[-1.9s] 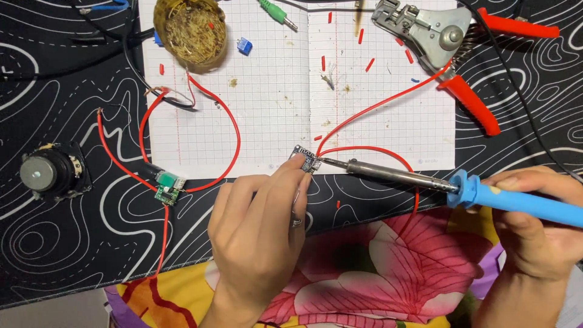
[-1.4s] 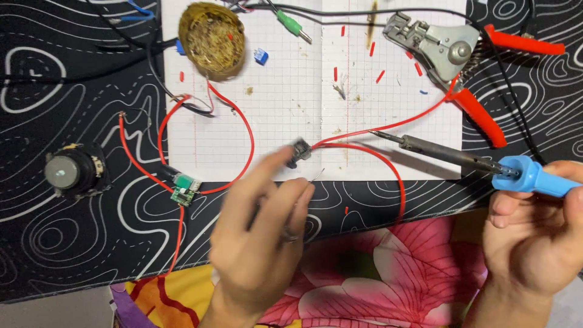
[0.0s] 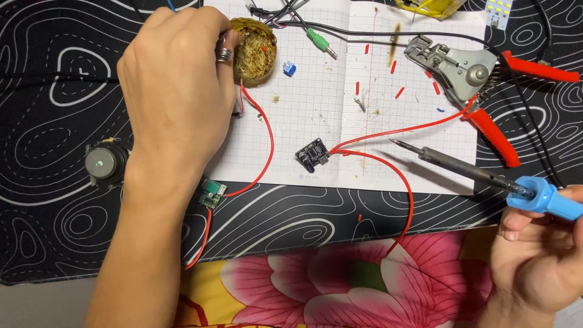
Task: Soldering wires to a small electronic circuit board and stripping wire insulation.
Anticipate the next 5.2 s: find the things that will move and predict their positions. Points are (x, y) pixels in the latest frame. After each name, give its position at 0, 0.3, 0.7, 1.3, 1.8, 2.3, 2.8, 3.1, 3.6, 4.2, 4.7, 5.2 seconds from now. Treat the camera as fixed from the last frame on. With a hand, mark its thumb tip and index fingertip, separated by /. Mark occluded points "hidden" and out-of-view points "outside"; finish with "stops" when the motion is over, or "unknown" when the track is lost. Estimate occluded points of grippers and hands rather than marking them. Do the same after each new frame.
blue-handled soldering iron: (527, 194) (527, 194) (524, 194) (524, 195) (529, 203) (510, 217) (468, 228) (462, 234) (460, 235) (455, 236) (450, 242) (457, 246)
coil of solder wire: (223, 55) (228, 56) (232, 56) (247, 60) (267, 125) (287, 192) (297, 192) (299, 192) stops
round yellow-brown flux cup: (250, 52) (250, 52) (253, 55) (263, 56) (263, 63) stops
left hand: (223, 45)/(223, 38) (226, 39)/(224, 35) (230, 39)/(227, 40) (243, 35)/(236, 46) (262, 93)/(260, 75) (310, 180)/(314, 157) (314, 171)/(319, 157) stops
right hand: outside/(566, 199) outside/(566, 199) outside/(562, 199) outside/(564, 198) outside/(568, 205) (579, 246)/(559, 214) (525, 261)/(523, 236) (514, 272)/(516, 244) (512, 271)/(514, 244) (500, 272)/(509, 246) (489, 278)/(502, 255) (500, 285)/(512, 259)

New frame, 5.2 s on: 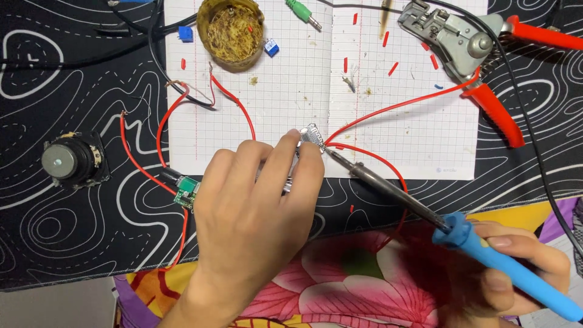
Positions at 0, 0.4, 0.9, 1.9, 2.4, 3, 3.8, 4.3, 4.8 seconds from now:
blue-handled soldering iron: (453, 231) (457, 227) (451, 223) (462, 210) (457, 211) (465, 209) (463, 203) (464, 191) (466, 192)
left hand: (301, 158)/(308, 144) (301, 164)/(308, 146) (300, 164)/(307, 149) (303, 176)/(311, 171) (304, 176)/(312, 170) (307, 178)/(312, 169) (304, 182)/(309, 170) (302, 182)/(305, 173) (303, 187)/(307, 173)
right hand: (497, 272)/(509, 243) (499, 266)/(510, 237) (490, 261)/(502, 230) (523, 241)/(508, 214) (511, 244)/(500, 216) (508, 240)/(519, 214) (495, 239)/(512, 211) (512, 221)/(510, 192) (525, 212)/(508, 194)

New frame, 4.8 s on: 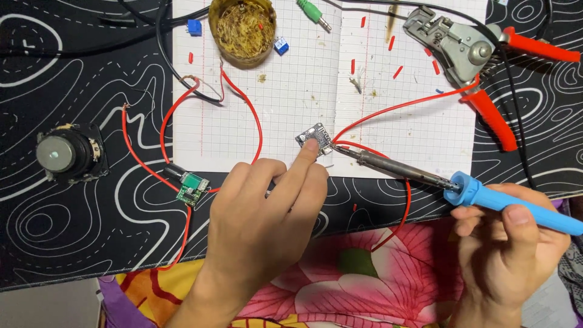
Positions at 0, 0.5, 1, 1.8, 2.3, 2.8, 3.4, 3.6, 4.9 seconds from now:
blue-handled soldering iron: (462, 190) (461, 186) (462, 186) (501, 186) (532, 189) outside (532, 203) (517, 203) (492, 193)
small black circuit board with two red wires: (314, 140) (314, 140) (314, 137) (315, 122) (311, 125) outside (333, 161) stops
coil of solder wire: hidden hidden hidden (288, 210) (270, 236) (225, 299) (297, 227) (288, 205) (204, 1)
left hand: (309, 183)/(314, 169) (308, 178)/(312, 168) (309, 178)/(313, 167) (298, 165)/(299, 157) (311, 141)/(301, 122) (276, 84)/(299, 105) (326, 213)/(335, 175) (326, 207)/(334, 156) (204, 7)/outside
right hand: (517, 208)/(501, 192) (523, 203)/(497, 189) (524, 200)/(492, 190) (564, 210)/(533, 188) outside/(569, 196) outside outside/(575, 205) (581, 225)/(560, 203) (550, 219)/(535, 196)

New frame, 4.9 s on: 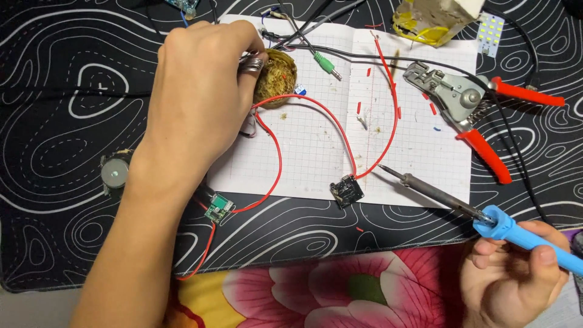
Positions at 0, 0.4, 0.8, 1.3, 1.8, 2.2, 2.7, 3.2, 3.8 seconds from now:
blue-handled soldering iron: (492, 222) (487, 221) (487, 221) (487, 221) (486, 222) (491, 226) (481, 233) (468, 233) (465, 231)
left hand: (250, 67)/(255, 55) (255, 62)/(257, 58) (266, 58)/(263, 50) (265, 58)/(262, 55) (270, 61)/(266, 54) (272, 83)/(276, 71) (336, 208)/(343, 190) (337, 199)/(342, 179) (337, 196)/(344, 177)
right hand: (547, 249)/(532, 226) (543, 245)/(525, 223) (540, 244)/(522, 224) (540, 245)/(522, 224) (539, 245)/(523, 224) (544, 251)/(530, 227) (536, 256)/(518, 236) (525, 259)/(508, 236) (521, 257)/(509, 237)

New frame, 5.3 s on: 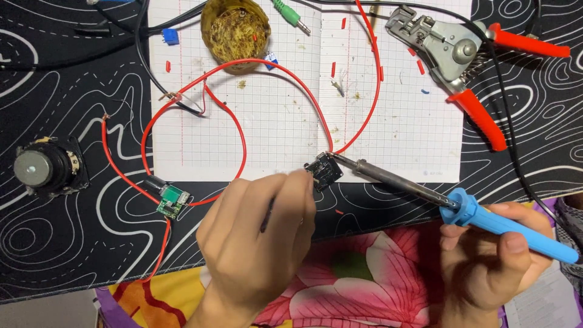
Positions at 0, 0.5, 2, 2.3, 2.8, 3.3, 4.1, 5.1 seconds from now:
blue-handled soldering iron: (458, 208) (465, 197) (462, 195) (462, 195) (468, 196) (471, 194) (468, 189) (464, 189)
coil of solder wire: hidden hidden hidden hidden hidden (287, 231) (140, 24) (204, 3)
left hand: (303, 181)/(308, 177) (324, 189)/(319, 174) (324, 192)/(318, 172) (324, 192)/(317, 172) (326, 191)/(317, 172) (307, 208)/(298, 180) (182, 29)/(172, 11) (199, 7)/outside
right hand: (518, 235)/(503, 210) (523, 220)/(508, 195) (513, 219)/(502, 194) (514, 219)/(502, 193) (519, 217)/(505, 194) (524, 217)/(510, 191) (518, 213)/(505, 188) (514, 213)/(501, 186)

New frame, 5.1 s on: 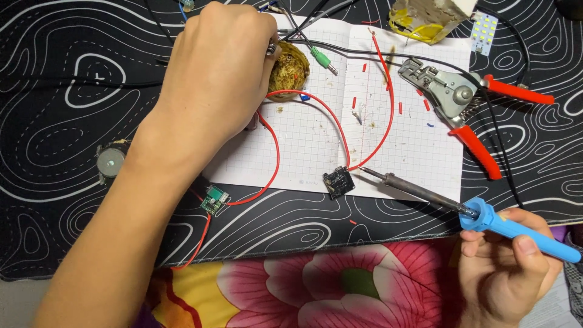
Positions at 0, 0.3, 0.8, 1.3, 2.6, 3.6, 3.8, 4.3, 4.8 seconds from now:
blue-handled soldering iron: (475, 215) (477, 215) (471, 217) (468, 221) (460, 218) (481, 206) (472, 203) stops
coil of solder wire: (271, 48) (260, 44) (323, 188) hidden hidden hidden hidden hidden hidden
left hand: (267, 51)/(262, 41) (263, 47)/(260, 41) (333, 182)/(334, 174) (343, 164)/(341, 165) (343, 161)/(340, 168) (337, 199)/(331, 170) (331, 200)/(330, 170) (339, 200)/(329, 172) (338, 196)/(329, 173)
right hand: (522, 239)/(509, 214) (524, 239)/(510, 216) (519, 242)/(507, 217) (515, 245)/(508, 221) (507, 239)/(497, 218) (540, 221)/(510, 206) (532, 214)/(506, 199) (526, 211)/(498, 198) (525, 214)/(504, 200)

